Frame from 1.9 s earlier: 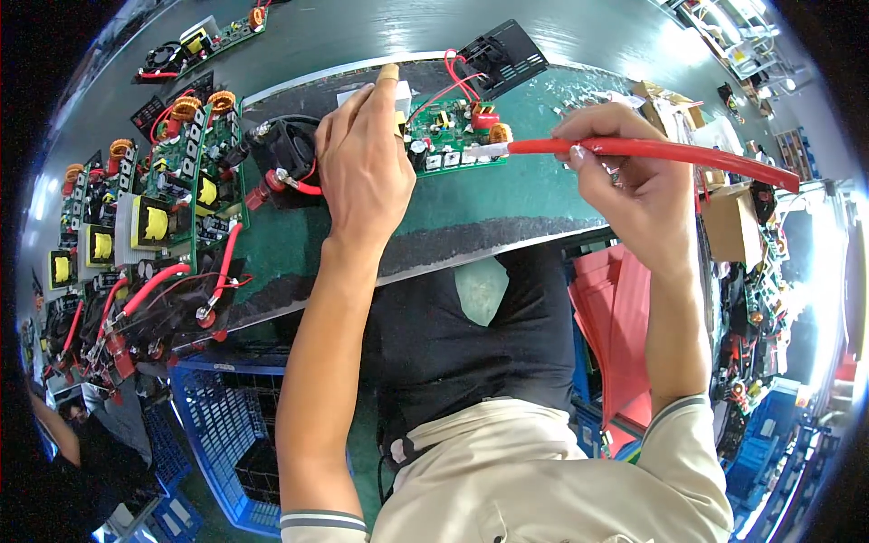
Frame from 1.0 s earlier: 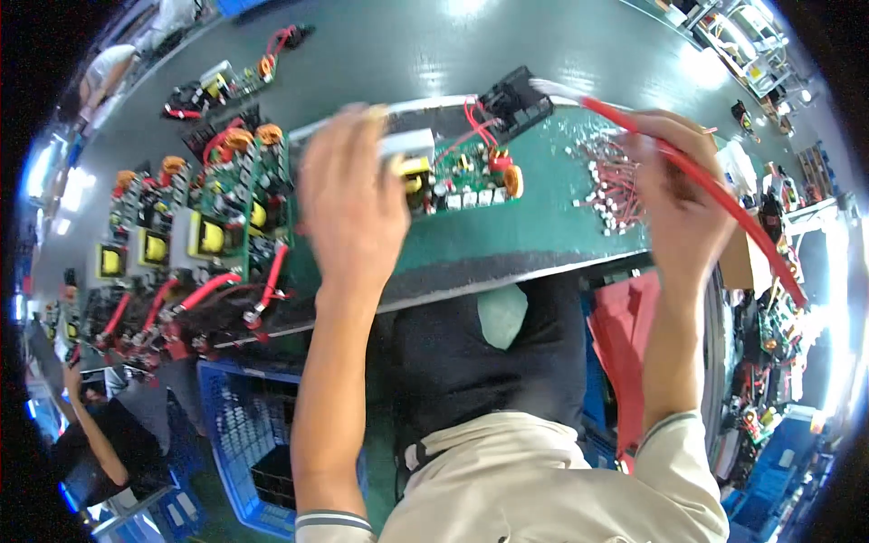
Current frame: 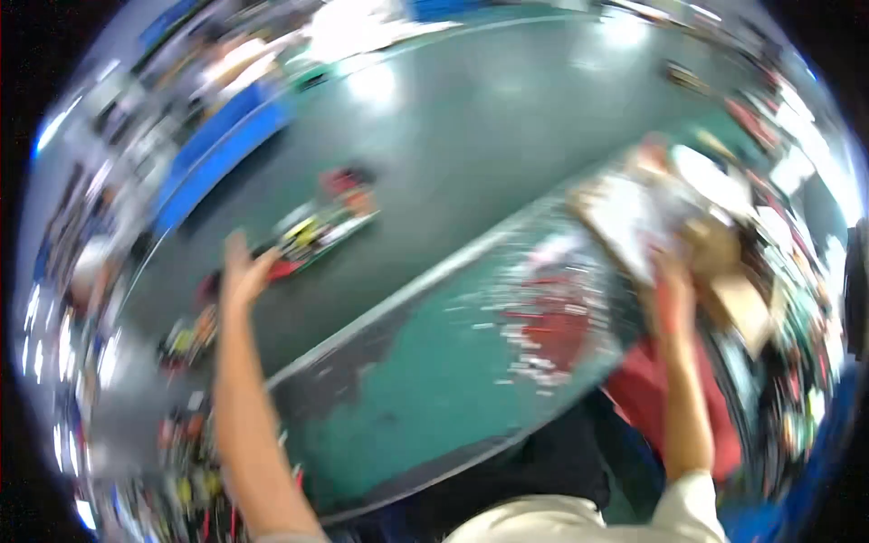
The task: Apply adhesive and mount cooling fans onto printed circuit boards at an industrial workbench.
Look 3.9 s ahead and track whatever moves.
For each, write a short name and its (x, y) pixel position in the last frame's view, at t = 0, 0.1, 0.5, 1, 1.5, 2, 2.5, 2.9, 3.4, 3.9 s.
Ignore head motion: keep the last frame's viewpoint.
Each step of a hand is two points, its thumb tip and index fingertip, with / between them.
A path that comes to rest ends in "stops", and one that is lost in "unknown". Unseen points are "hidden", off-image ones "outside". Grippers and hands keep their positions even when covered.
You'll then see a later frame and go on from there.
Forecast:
green circuit board with fan and end panels: (307, 233) (243, 301) stops
green circuit board with fan and end panels: (190, 338) (190, 338) (200, 332) (192, 315) (207, 423) (431, 410) (427, 391) (427, 391) (422, 399) (422, 396)
left hand: (275, 250)/(251, 230) (307, 239)/(275, 208) (198, 316)/(176, 310) (183, 305)/(176, 304) (198, 383)/(146, 288) (438, 405)/(428, 339) (262, 237)/(260, 224) (329, 255)/(318, 235) (369, 337)/(356, 304) (378, 378)/(390, 346)
right hand: (655, 285)/(654, 258) (682, 287)/(674, 271) (640, 339)/(640, 320) (522, 404)/(512, 396) (597, 402)/(584, 384) (583, 413)/(575, 399) (366, 485)/(341, 473) (382, 533)/(382, 540) (465, 346)/(461, 337) (439, 331)/(438, 330)

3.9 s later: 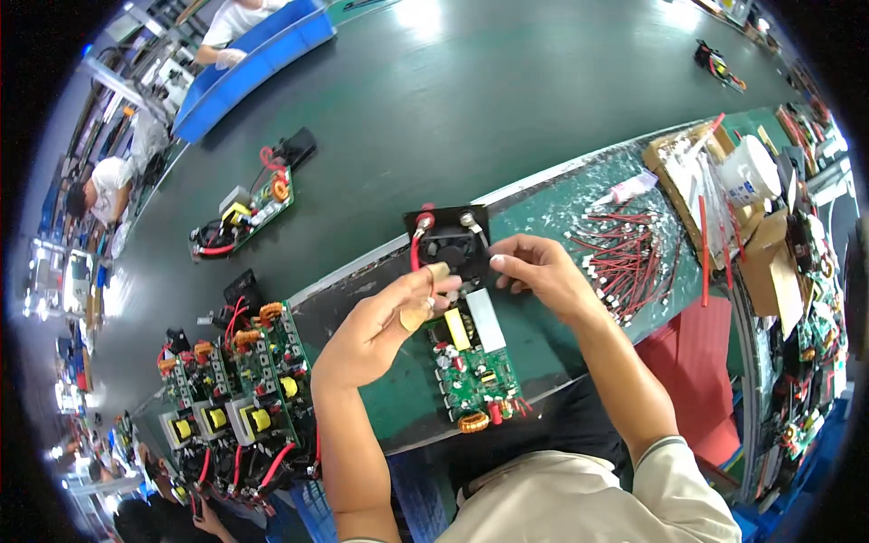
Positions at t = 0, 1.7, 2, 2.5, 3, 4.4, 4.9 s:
left hand: (429, 307)/(443, 270) (776, 330)/(778, 322) (779, 329)/(777, 324) (772, 377)/(774, 363) (404, 322)/(431, 295) (463, 274)/(468, 266) (425, 234)/(428, 208)
right hand: (494, 259)/(488, 259) (778, 331)/(778, 339) (779, 333)/(779, 336) (793, 385)/(791, 381) (574, 302)/(566, 296) (494, 262)/(482, 254) (493, 264)/(481, 260)

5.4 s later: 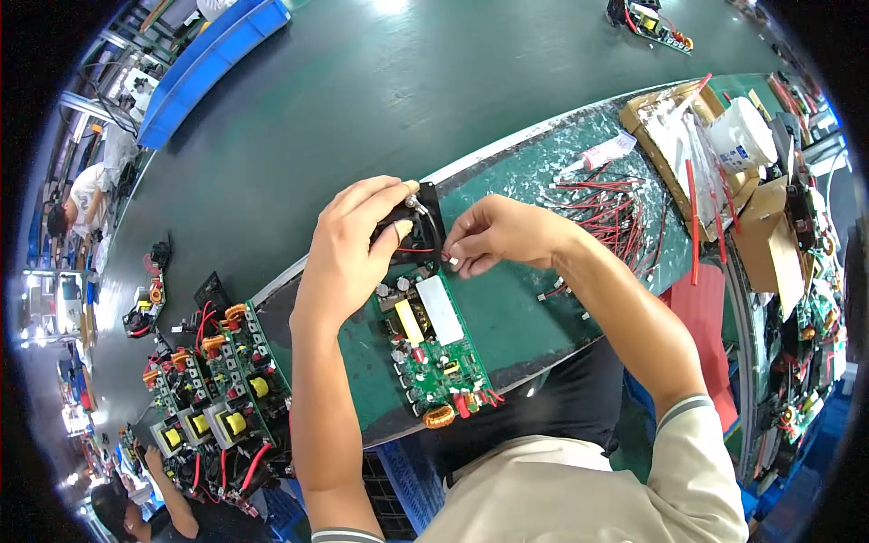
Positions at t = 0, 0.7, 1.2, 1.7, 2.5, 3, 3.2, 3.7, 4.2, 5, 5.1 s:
green circuit board with fan and end panels: (424, 323) (422, 325) (427, 327) (425, 330) (416, 330) (434, 329) (434, 333) (454, 357) (454, 357) (413, 331) (413, 331)
white and pink adhesive tube: (606, 152) (606, 152) (606, 152) (606, 152) (606, 152) (606, 152) (606, 152) (534, 156) (496, 215) (497, 266) (495, 264)
left hand: (399, 225)/(407, 189) (425, 235)/(433, 178) (417, 319)/(425, 235) (422, 304)/(406, 244) unknown
right hand: (452, 254)/(447, 259) (447, 260)/(448, 253) (439, 262)/(431, 260) (427, 261)/(425, 257) (428, 266)/(423, 252) (434, 248)/(430, 239) (552, 162)/(533, 139) (533, 179)/(527, 113) (526, 203)/(489, 185) (493, 261)/(482, 251) (488, 262)/(481, 249)

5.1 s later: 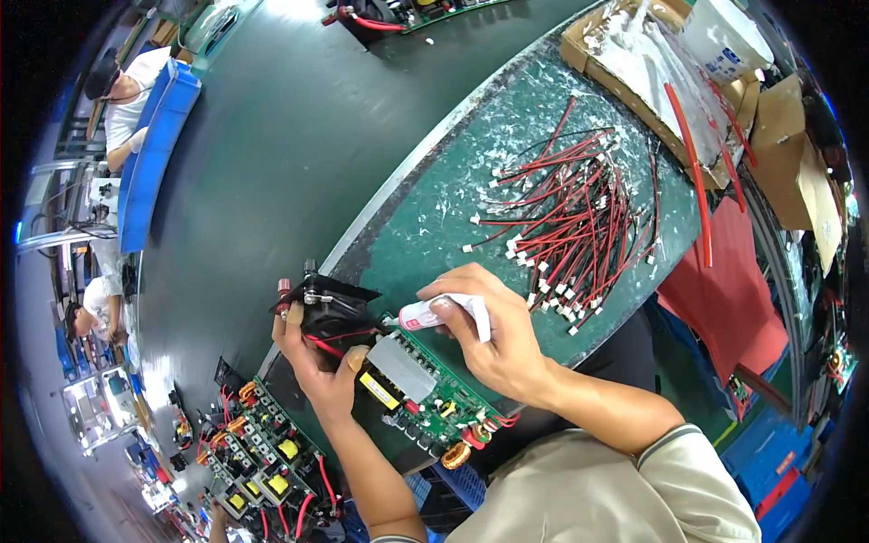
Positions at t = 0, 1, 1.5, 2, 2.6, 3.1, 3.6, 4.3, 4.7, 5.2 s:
green circuit board with fan and end panels: (395, 379) (394, 379) (394, 381) (403, 364) (372, 380) stops
white and pink adhesive tube: (439, 312) (437, 313) (529, 166) (558, 111) stops
thin red and black wire with white connectors: hidden hidden hidden hidden hidden hidden (589, 152) (538, 134) (491, 355) (465, 333)
left hand: (366, 344)/(294, 302) (365, 345)/(292, 302) (343, 338)/(273, 312) (328, 278)/(304, 237) (291, 392)/(250, 381) (537, 495)/(541, 461) (572, 501)/(589, 473) (582, 434)/(591, 406) (488, 387)/(445, 331) (435, 390)/(394, 356)
right hand: (438, 303)/(424, 292) (435, 304)/(423, 292) (543, 144)/(531, 137) (530, 396)/(536, 362) (433, 299)/(412, 286) (547, 274)/(535, 263) (606, 158)/(597, 139) (572, 102)/(564, 79) (523, 358)/(498, 363) (470, 362)/(461, 345)

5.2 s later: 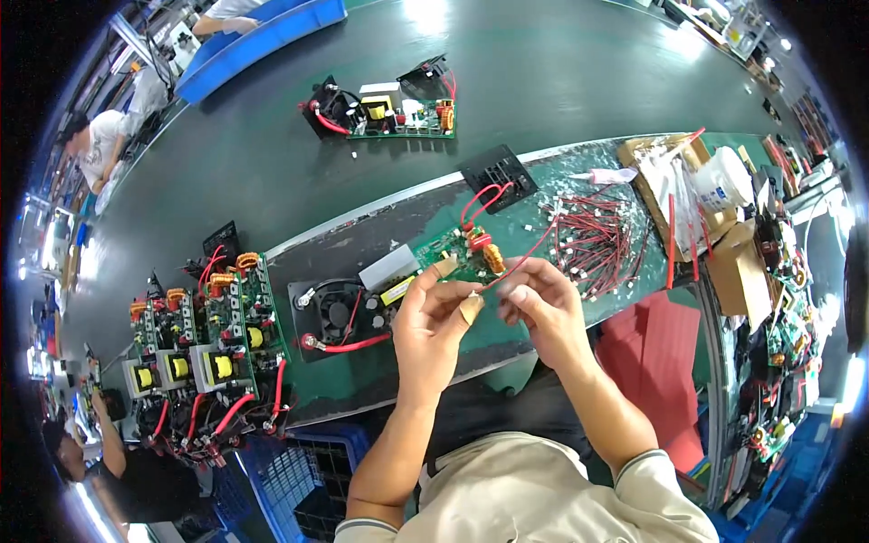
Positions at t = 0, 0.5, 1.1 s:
thin red and black wire with white connectors: (521, 262) (523, 263) (444, 248)
left hand: (477, 302)/(454, 264) (500, 425)/(510, 392) (446, 363)/(445, 315)
right hand: (514, 287)/(508, 276) (494, 280)/(485, 276) (441, 266)/(442, 256)

